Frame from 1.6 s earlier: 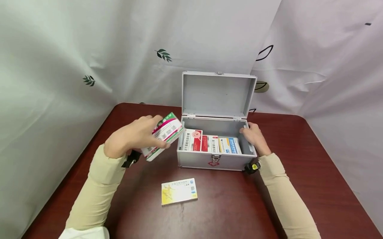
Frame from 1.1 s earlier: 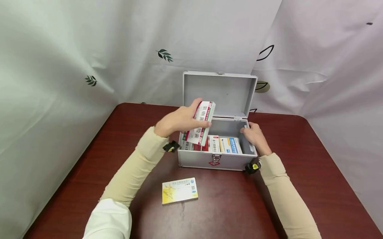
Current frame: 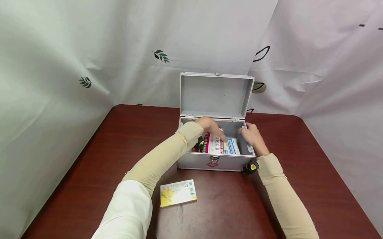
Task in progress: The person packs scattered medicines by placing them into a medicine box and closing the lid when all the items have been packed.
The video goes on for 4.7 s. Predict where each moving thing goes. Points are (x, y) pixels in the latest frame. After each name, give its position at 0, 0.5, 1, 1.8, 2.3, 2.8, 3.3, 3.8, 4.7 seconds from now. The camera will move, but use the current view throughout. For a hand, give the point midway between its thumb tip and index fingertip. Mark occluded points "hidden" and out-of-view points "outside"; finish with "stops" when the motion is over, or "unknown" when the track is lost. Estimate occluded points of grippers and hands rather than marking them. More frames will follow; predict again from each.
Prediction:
yellow and white medicine carton: (178, 193) (178, 193) (178, 193) (178, 193) (178, 193) (179, 193) (180, 194) (192, 177) (222, 137)
left hand: (219, 136) (213, 139) (213, 144) (213, 130) (202, 195) (187, 197) (188, 196) (204, 174) (227, 133)

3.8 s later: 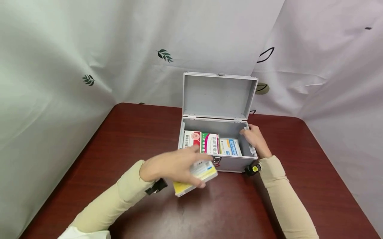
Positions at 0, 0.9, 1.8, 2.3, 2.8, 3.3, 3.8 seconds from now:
yellow and white medicine carton: (194, 177) (225, 138) (230, 149) (230, 150) (228, 145) stops
left hand: (206, 174) (230, 133) (234, 141) (234, 143) (225, 131) (184, 97) (178, 66)
right hand: (242, 130) (241, 130) (241, 131) (241, 130) (241, 131) (240, 121) (251, 91)

